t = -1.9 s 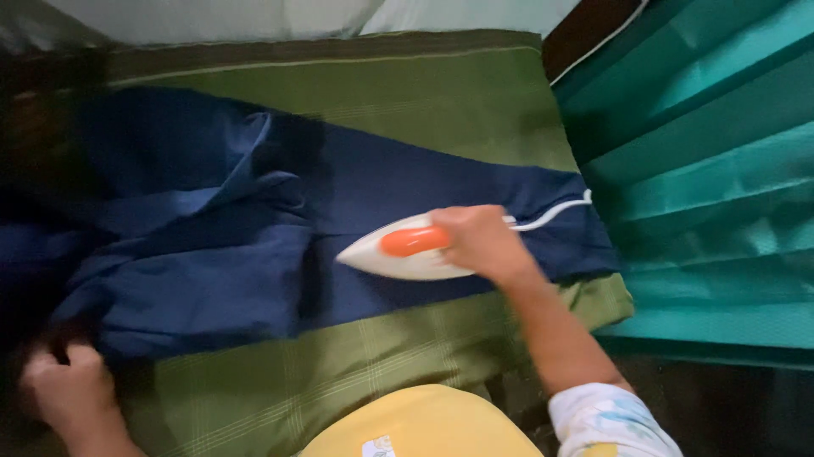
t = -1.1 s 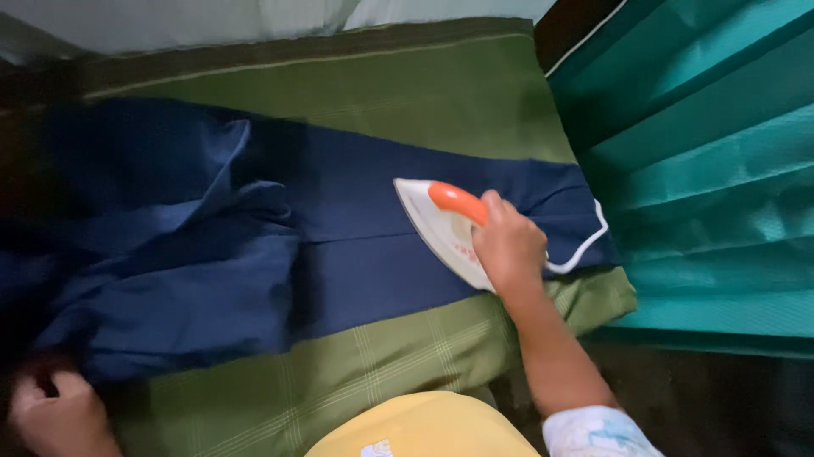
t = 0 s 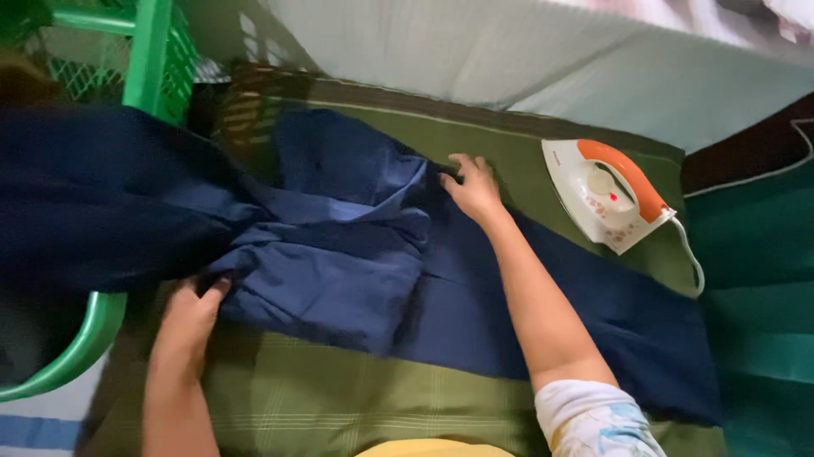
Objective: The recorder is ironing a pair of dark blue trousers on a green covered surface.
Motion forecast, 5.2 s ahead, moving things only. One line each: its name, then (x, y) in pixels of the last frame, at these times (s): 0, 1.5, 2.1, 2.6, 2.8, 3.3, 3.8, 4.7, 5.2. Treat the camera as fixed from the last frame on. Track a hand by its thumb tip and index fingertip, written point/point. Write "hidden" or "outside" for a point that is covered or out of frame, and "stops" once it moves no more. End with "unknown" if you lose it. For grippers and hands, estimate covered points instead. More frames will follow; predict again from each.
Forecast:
dark blue trousers: (369, 260) (436, 280) (403, 268) (412, 271) (406, 272) (410, 271) (413, 269) (415, 267) (419, 279)
left hand: (225, 282)/(213, 267) (514, 224)/(500, 221) (422, 167)/(407, 169) (498, 308)/(500, 276) (501, 295)/(488, 264) (509, 303)/(498, 268) (516, 318)/(500, 268) (518, 323)/(512, 276) (614, 372)/(620, 333)
right hand: (442, 177)/(450, 160) (544, 379)/(542, 376) (461, 367)/(455, 369) (658, 334)/(666, 331) (654, 336)/(663, 342) (669, 323)/(673, 329) (659, 327)/(653, 318) (654, 324)/(672, 303) (658, 354)/(670, 349)

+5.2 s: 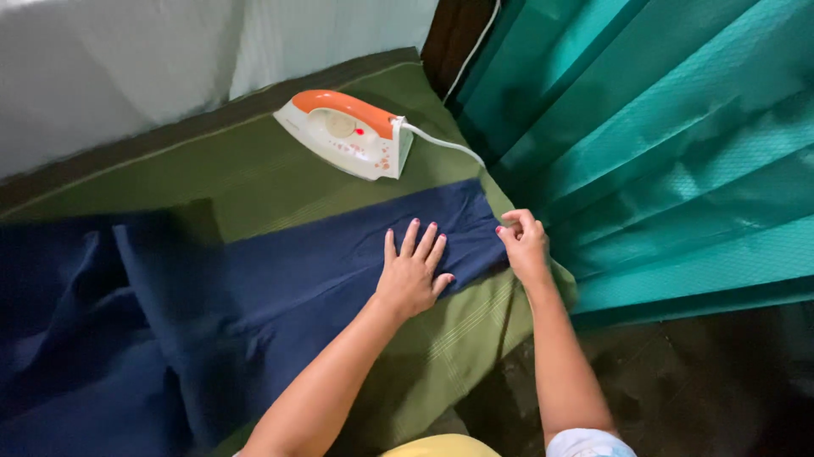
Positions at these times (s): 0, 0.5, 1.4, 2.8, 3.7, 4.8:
white and orange iron: (346, 133) (346, 133) (351, 126) (373, 219) (451, 195) (343, 248)
dark blue trousers: (229, 317) (237, 311) (226, 298) (233, 319) (209, 311) (212, 324)
left hand: (452, 279)/(444, 240) (469, 279)/(459, 235) (457, 277)/(455, 242) (222, 241)/(225, 245) (311, 289)/(274, 269) (231, 403)/(220, 423)
right hand: (497, 229)/(504, 219) (485, 211)/(494, 211) (364, 110)/(346, 75) (389, 198)/(380, 191) (470, 174)/(459, 163) (359, 224)/(346, 219)

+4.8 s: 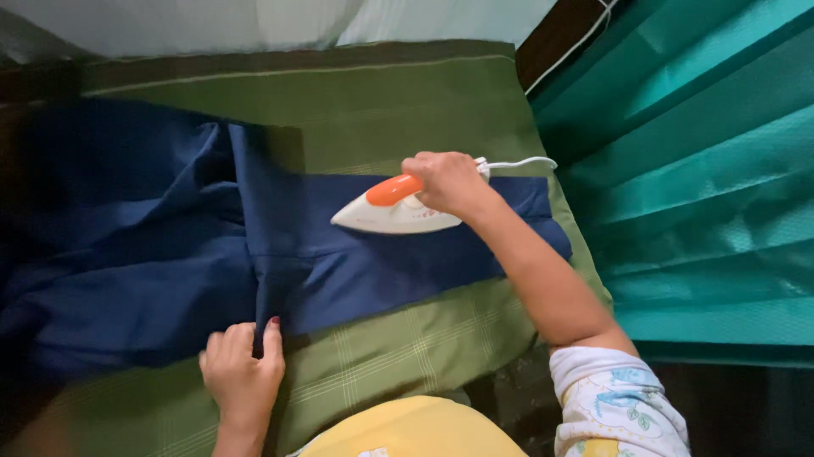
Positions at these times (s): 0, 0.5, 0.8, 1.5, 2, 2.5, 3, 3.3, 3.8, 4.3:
white and orange iron: (404, 206) (546, 226) (485, 243) (551, 236) (444, 263) (484, 260) (396, 276) (447, 262) (536, 248) (413, 277)
dark blue trousers: (261, 248) (265, 246) (267, 250) (272, 248) (275, 238) (271, 227) stops
left hand: (271, 324)/(258, 339) (259, 329)/(248, 346) (264, 325)/(250, 327) (259, 327)/(247, 328) (281, 283)/(260, 258) (277, 257)/(255, 232) stops
right hand: (427, 186)/(417, 179) (571, 217)/(573, 214) (519, 239)/(514, 235) (581, 229)/(579, 223) (467, 265)/(461, 252) (506, 271)/(504, 240) (426, 277)/(412, 259) (476, 268)/(465, 246) (550, 254)/(556, 233) (443, 276)/(426, 262)

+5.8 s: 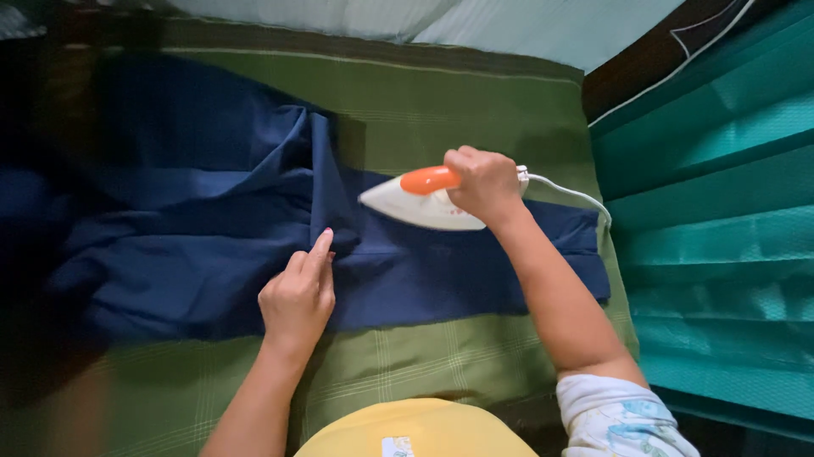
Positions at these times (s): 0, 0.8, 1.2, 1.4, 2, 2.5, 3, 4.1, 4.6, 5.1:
white and orange iron: (435, 198) (436, 212) (433, 192) (444, 216) (453, 206) (549, 206) (538, 211) (557, 216) (545, 217) (507, 215)
dark blue trousers: (312, 222) (317, 221) (318, 222) (322, 222) (324, 221) (327, 222) (327, 227) (323, 227) stops
left hand: (324, 254)/(330, 231) (328, 256)/(332, 234) (327, 256)/(331, 234) (328, 257)/(334, 235) (326, 257)/(331, 235) (315, 256)/(315, 233) (309, 256)/(311, 235) (305, 256)/(307, 236) stops
right hand: (461, 178)/(458, 175) (459, 198)/(458, 193) (452, 177)/(446, 163) (463, 197)/(464, 195) (474, 185)/(468, 179) (578, 197)/(574, 187) (569, 205)/(565, 197) (587, 208)/(581, 199) (575, 211)/(575, 202) (538, 206)/(531, 198)

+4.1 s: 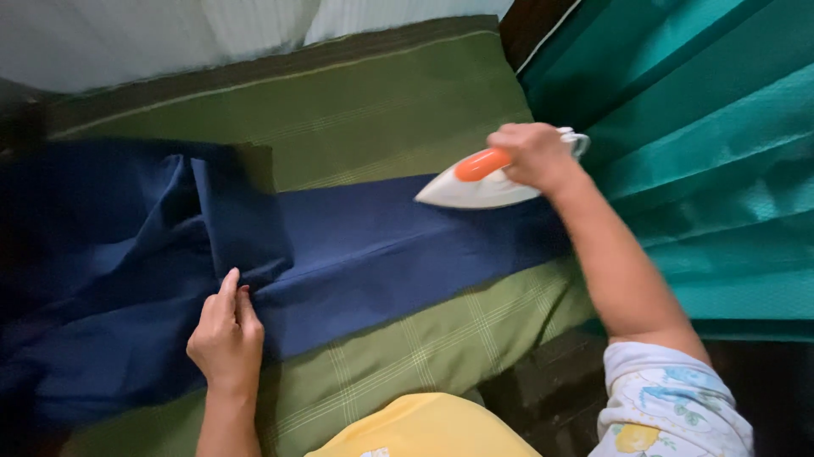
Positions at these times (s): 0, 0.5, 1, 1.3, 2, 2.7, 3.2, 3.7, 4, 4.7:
white and orange iron: (487, 178) (475, 183) (431, 193) (525, 159) (361, 204) (498, 164) (450, 194) (384, 223) (534, 224) (453, 260)
right hand: (514, 161)/(504, 154) (502, 167)/(497, 159) (460, 174)/(448, 169) (549, 139)/(546, 136) (385, 181)/(370, 176) (522, 143)/(510, 136) (469, 175)/(460, 169) (409, 203)/(388, 194) (556, 220)/(549, 200) (481, 253)/(472, 242)

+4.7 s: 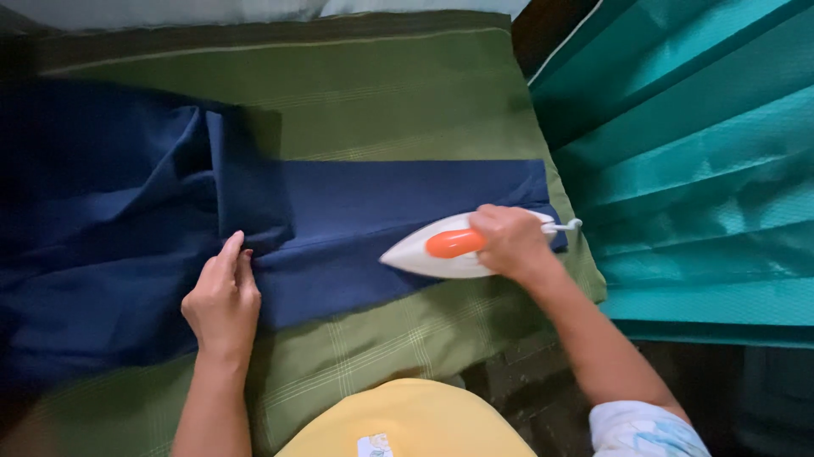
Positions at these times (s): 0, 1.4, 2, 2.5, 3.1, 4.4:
white and orange iron: (455, 246) (370, 269) (378, 278) (538, 231) (404, 272) (407, 276)
dark blue trousers: (252, 222) (227, 226) (236, 226) (252, 224) stops
right hand: (483, 242)/(476, 230) (401, 262)/(395, 257) (410, 268)/(401, 267) (559, 236)/(564, 221) (431, 273)/(417, 258) (439, 277)/(421, 261)

